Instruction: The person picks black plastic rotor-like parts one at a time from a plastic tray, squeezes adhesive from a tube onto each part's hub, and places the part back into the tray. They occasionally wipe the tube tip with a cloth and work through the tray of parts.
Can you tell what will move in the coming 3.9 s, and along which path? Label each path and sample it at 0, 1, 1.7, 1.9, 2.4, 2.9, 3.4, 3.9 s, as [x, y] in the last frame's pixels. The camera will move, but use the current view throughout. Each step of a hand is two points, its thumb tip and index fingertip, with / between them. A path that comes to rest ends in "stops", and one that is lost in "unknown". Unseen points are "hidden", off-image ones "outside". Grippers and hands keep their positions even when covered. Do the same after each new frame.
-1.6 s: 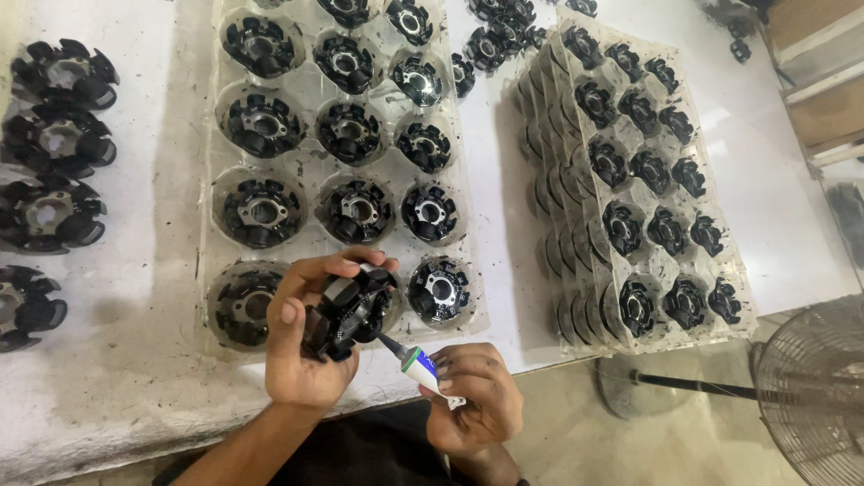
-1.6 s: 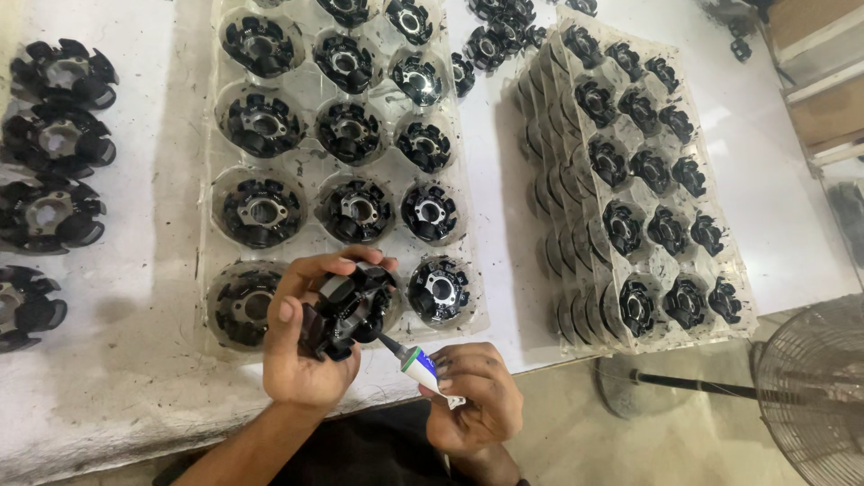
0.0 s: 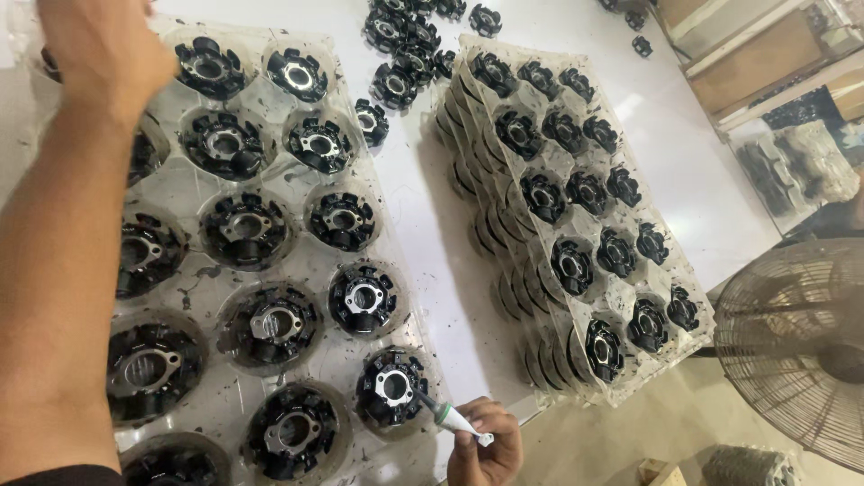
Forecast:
white adhesive tube: [454, 420] [407, 407] outside outside outside outside outside outside
black rotor part: [57, 61] [98, 91] stops
black rotor part: [208, 66] [254, 410] outside outside outside outside outside outside
left hand: [190, 55]/[131, 41] [220, 447]/[228, 341] outside/[194, 401] outside/[184, 423] outside outside outside outside
right hand: [462, 432]/[475, 430] [415, 427]/[435, 414] outside outside outside outside outside outside

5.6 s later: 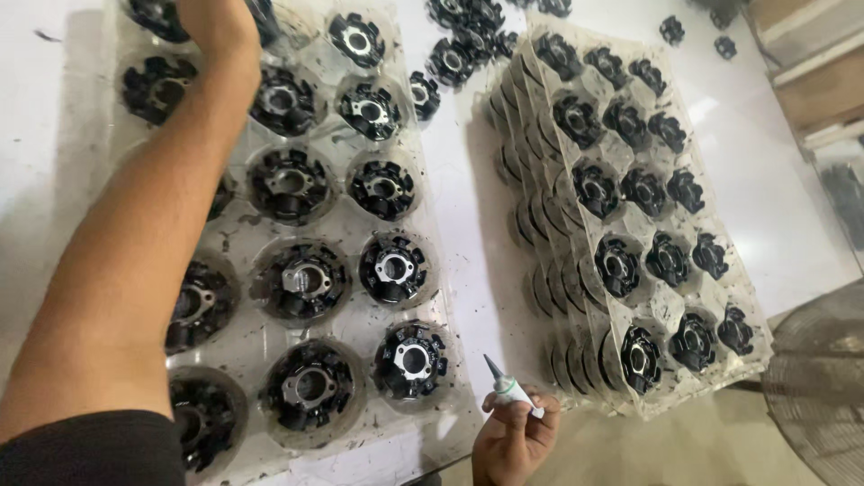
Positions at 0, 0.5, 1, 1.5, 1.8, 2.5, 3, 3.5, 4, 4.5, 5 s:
white adhesive tube: [510, 393] [482, 410] [473, 396] [483, 409] [409, 384] [374, 403] [370, 403] [378, 405] [382, 404] stops
black rotor part: [356, 38] [377, 56] [403, 79] [330, 294] [241, 278] [281, 415] [277, 451] [285, 440] [283, 438] [285, 388] [286, 376]
right hand: [523, 407]/[531, 402] [491, 422]/[501, 421] [477, 406]/[490, 404] [481, 428]/[506, 425] [407, 405]/[441, 404] [359, 411]/[401, 427] [375, 399]/[403, 424] [389, 402]/[410, 424] [397, 405]/[414, 424] [397, 401]/[425, 429] [395, 399]/[418, 426]

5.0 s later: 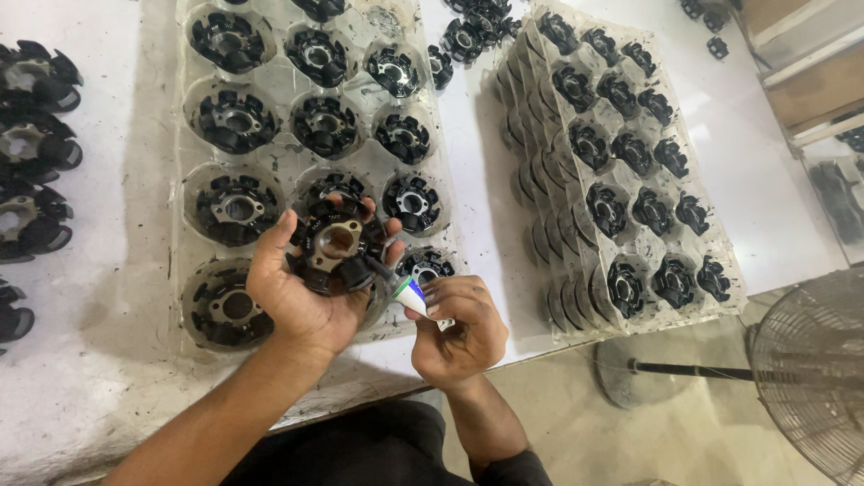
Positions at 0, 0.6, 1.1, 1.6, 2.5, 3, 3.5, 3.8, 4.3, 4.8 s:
white adhesive tube: [412, 296] [417, 292] [425, 347] [414, 342] [402, 344] [140, 363] hidden hidden hidden hidden
black rotor part: [337, 244] [325, 219] [373, 102] [403, 28] [380, 9] stops
clear plastic tray of parts: [325, 124] [325, 124] [325, 124] [325, 124] [325, 124] [325, 124] [325, 124] [325, 124] [326, 137] [319, 158]
left hand: [283, 214]/[334, 203] [271, 189]/[323, 182] unknown
right hand: [417, 296]/[437, 308] [419, 301]/[443, 304] [418, 346]/[438, 350] [407, 338]/[430, 346] [429, 347]/[416, 322] [311, 390]/[318, 357] [373, 349]/[348, 364] [386, 326]/[351, 344] [372, 368]/[358, 381] [405, 363]/[395, 375]

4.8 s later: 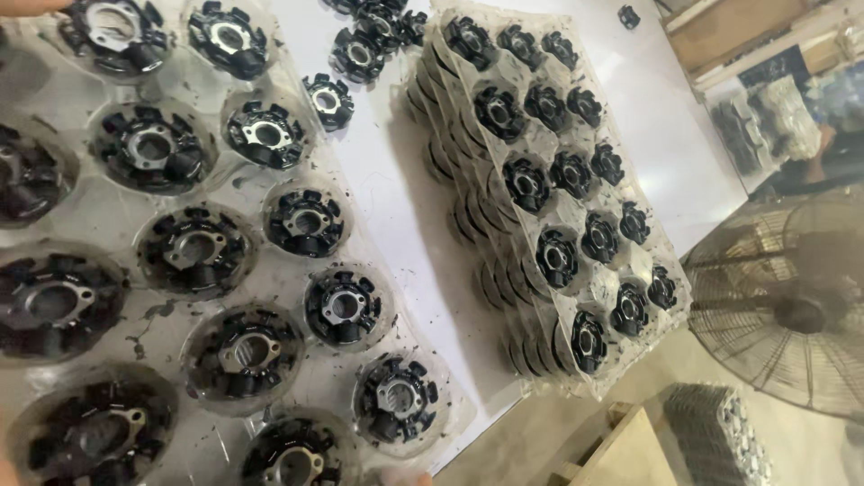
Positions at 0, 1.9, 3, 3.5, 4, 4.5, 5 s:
black rotor part: hidden [444, 31] [459, 11] stops
black rotor part: [115, 30] [503, 23] [515, 17] stops
black rotor part: [228, 39] [546, 19] [555, 22] stops
clear plastic tray of parts: [196, 251] [568, 160] [568, 145] stops
left hand: [117, 23]/[105, 17] outside [461, 248]/[444, 201] outside unknown
right hand: [366, 438]/[358, 454] [678, 318]/[657, 321] [678, 381]/[641, 389] outside outside outside outside

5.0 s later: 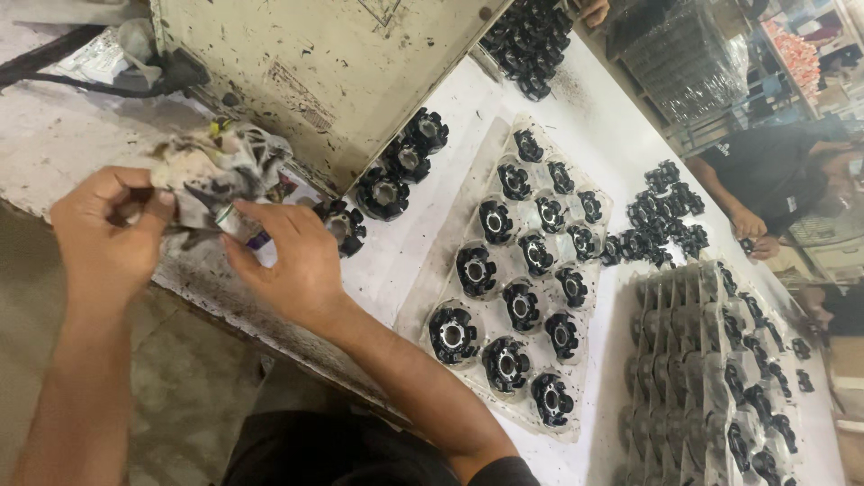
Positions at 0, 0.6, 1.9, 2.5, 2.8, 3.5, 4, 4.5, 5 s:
white adhesive tube: [243, 227] [271, 280] [360, 363] [389, 392] [394, 381] [419, 363] [422, 359] [428, 348] [465, 325]
stained patterned cloth: [216, 175] [239, 231] [313, 330] [351, 355] [380, 353] [388, 342] [374, 336] [343, 341] [268, 258]
left hand: [170, 192]/[163, 183] [218, 254]/[209, 249] [302, 315]/[295, 314] [344, 338]/[334, 339] [361, 357]/[349, 355] [383, 350]/[373, 349] [366, 337]/[356, 340] [331, 310]/[335, 310] [209, 239]/[234, 217]
right hand: [227, 241]/[241, 205] [271, 300]/[295, 264] [345, 395]/[369, 353] [383, 405]/[392, 388] [406, 377]/[390, 355] [398, 374]/[416, 352] [401, 368]/[420, 346] [412, 350]/[422, 332] [464, 329]/[455, 310]

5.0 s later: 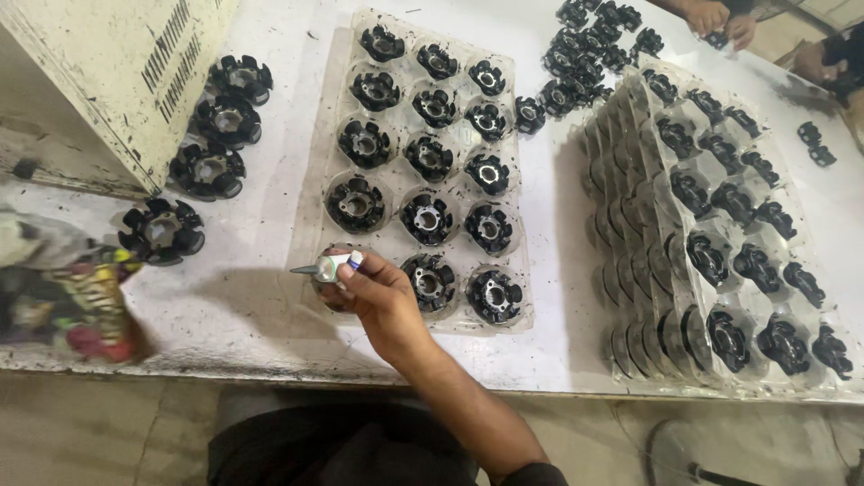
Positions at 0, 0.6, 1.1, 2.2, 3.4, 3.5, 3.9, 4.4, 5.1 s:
white adhesive tube: [335, 267] [423, 274] [477, 231] [460, 273] [437, 290] [437, 290] [439, 291] [445, 282] [438, 288]
stained patterned cloth: [65, 294] [89, 280] [89, 280] [89, 280] [89, 280] [89, 280] hidden hidden hidden
black rotor part: [328, 286] [328, 286] [357, 284] [369, 218] [373, 250] [374, 250] [375, 248] [369, 250] [366, 257]
left hand: outside [319, 252]/[330, 227] [376, 298]/[351, 277] [354, 228]/[367, 187] [375, 256]/[382, 224] [374, 255]/[381, 223] [372, 256]/[382, 224] [332, 249]/[357, 217] [322, 244]/[359, 218]
right hand: [347, 271]/[333, 256] [437, 278]/[423, 263] [481, 243]/[480, 223] [449, 287]/[467, 261] [439, 301]/[451, 288] [438, 298]/[451, 288] [436, 297]/[452, 290] [439, 290]/[459, 282] [427, 292]/[450, 291]

